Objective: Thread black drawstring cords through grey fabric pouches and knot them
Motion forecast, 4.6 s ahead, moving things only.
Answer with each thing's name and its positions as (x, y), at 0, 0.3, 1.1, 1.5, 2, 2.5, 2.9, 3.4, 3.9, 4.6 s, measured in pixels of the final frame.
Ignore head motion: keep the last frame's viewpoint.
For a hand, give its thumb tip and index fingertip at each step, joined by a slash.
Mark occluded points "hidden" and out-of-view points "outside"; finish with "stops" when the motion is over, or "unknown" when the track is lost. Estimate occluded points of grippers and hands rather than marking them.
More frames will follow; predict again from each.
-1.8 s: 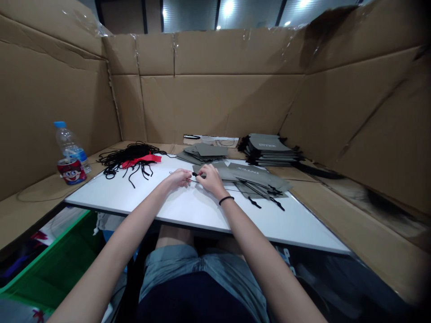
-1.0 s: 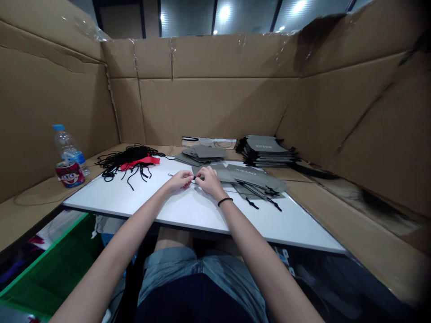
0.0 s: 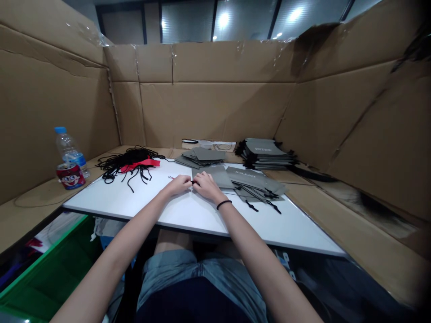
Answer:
right hand: (194, 183)/(193, 185) (195, 182)/(193, 185) (194, 178)/(193, 180) (192, 182)/(190, 175) (190, 181)/(188, 181) (191, 180)/(189, 183) (192, 180)/(190, 182) (193, 183)/(192, 182) stops

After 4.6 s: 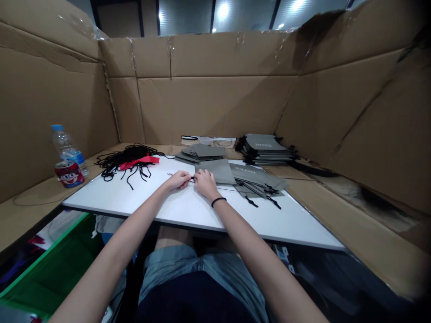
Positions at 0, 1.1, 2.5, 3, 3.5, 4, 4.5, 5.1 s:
black drawstring cord: (193, 179) (192, 175) (192, 176) (189, 176) (191, 174) (190, 172) (190, 173) (187, 170)
left hand: (193, 176)/(189, 182) (192, 173)/(190, 179) (194, 174)/(187, 180) (192, 174)/(188, 179) (189, 171)/(186, 176) (186, 165)/(186, 173) (194, 174)/(190, 176) (191, 170)/(187, 176)

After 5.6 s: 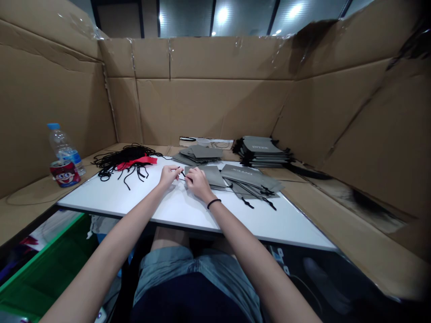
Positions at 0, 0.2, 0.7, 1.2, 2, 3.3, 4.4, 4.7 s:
grey fabric pouch: (207, 177) (209, 176) (204, 176) (203, 174) (201, 173) (247, 150) (247, 173) (249, 176)
thin red-tipped threading wire: (183, 180) (184, 179) (188, 180) (191, 181) (193, 182) (205, 185) (203, 185) (197, 184)
left hand: (184, 168)/(184, 173) (183, 168)/(182, 173) (181, 165)/(181, 167) (187, 170)/(185, 169) (188, 174)/(187, 173) (183, 171)/(183, 174) (177, 176)/(180, 174) (166, 171)/(163, 168)
right hand: (187, 177)/(185, 182) (187, 177)/(185, 183) (196, 181)/(193, 174) (199, 177)/(196, 175) (200, 177)/(195, 175) (255, 163)/(250, 162) (246, 173)/(258, 176) (241, 172)/(246, 173)

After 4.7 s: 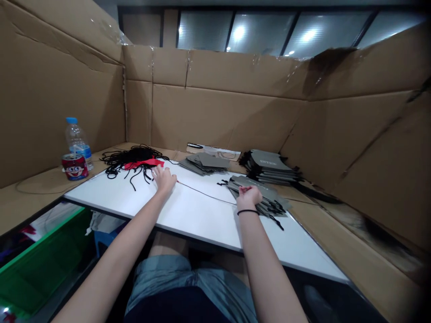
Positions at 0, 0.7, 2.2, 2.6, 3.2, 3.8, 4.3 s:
black drawstring cord: hidden (149, 166) (149, 166) (170, 166) (184, 177) (181, 179) (180, 179)
left hand: (173, 175)/(170, 172) (158, 171)/(154, 170) (156, 172)/(153, 168) (163, 158)/(172, 158) unknown
right hand: (249, 186)/(253, 187) (247, 185)/(249, 186) (244, 182)/(245, 185) (222, 177)/(222, 177) (184, 183)/(180, 178) (188, 183)/(184, 179) (190, 183)/(186, 180)

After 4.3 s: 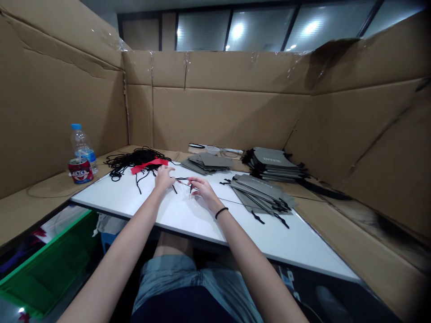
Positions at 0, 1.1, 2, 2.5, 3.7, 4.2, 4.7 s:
grey fabric pouch: (213, 160) (213, 160) (213, 160) (213, 160) (215, 150) (207, 172) (209, 174)
black drawstring cord: (182, 179) (199, 171) (213, 188) (210, 189) (256, 197) stops
left hand: (172, 178)/(175, 171) (159, 166)/(165, 168) (177, 175)/(180, 179) (183, 181)/(187, 177) (193, 187)/(194, 191) (192, 186)/(192, 188) (190, 173)/(187, 188)
right hand: (191, 183)/(188, 181) (240, 176)/(242, 173) (265, 179)/(272, 176) (233, 178)/(231, 174) (236, 143)/(235, 132) (224, 172)/(229, 161) (225, 173)/(230, 163)

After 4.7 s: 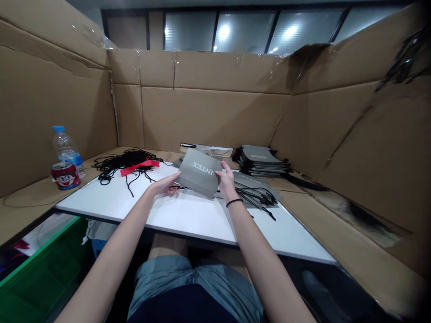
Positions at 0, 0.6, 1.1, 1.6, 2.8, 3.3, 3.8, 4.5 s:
grey fabric pouch: (200, 173) (182, 171) (166, 162) (156, 166) (160, 183) (163, 185) (164, 186) (167, 184)
black drawstring cord: (246, 194) (246, 194) (217, 189) (214, 188) (217, 192) (217, 192) (217, 192) (208, 190)
left hand: (182, 173)/(179, 187) (172, 165)/(167, 174) (160, 160)/(160, 168) (152, 167)/(150, 171) (159, 190)/(153, 203) (160, 193)/(152, 205) (160, 194)/(152, 204) (161, 200)/(163, 196)
right hand: (215, 172)/(220, 161) (198, 181)/(196, 171) (196, 190)/(196, 191) (200, 187)/(197, 190) unknown

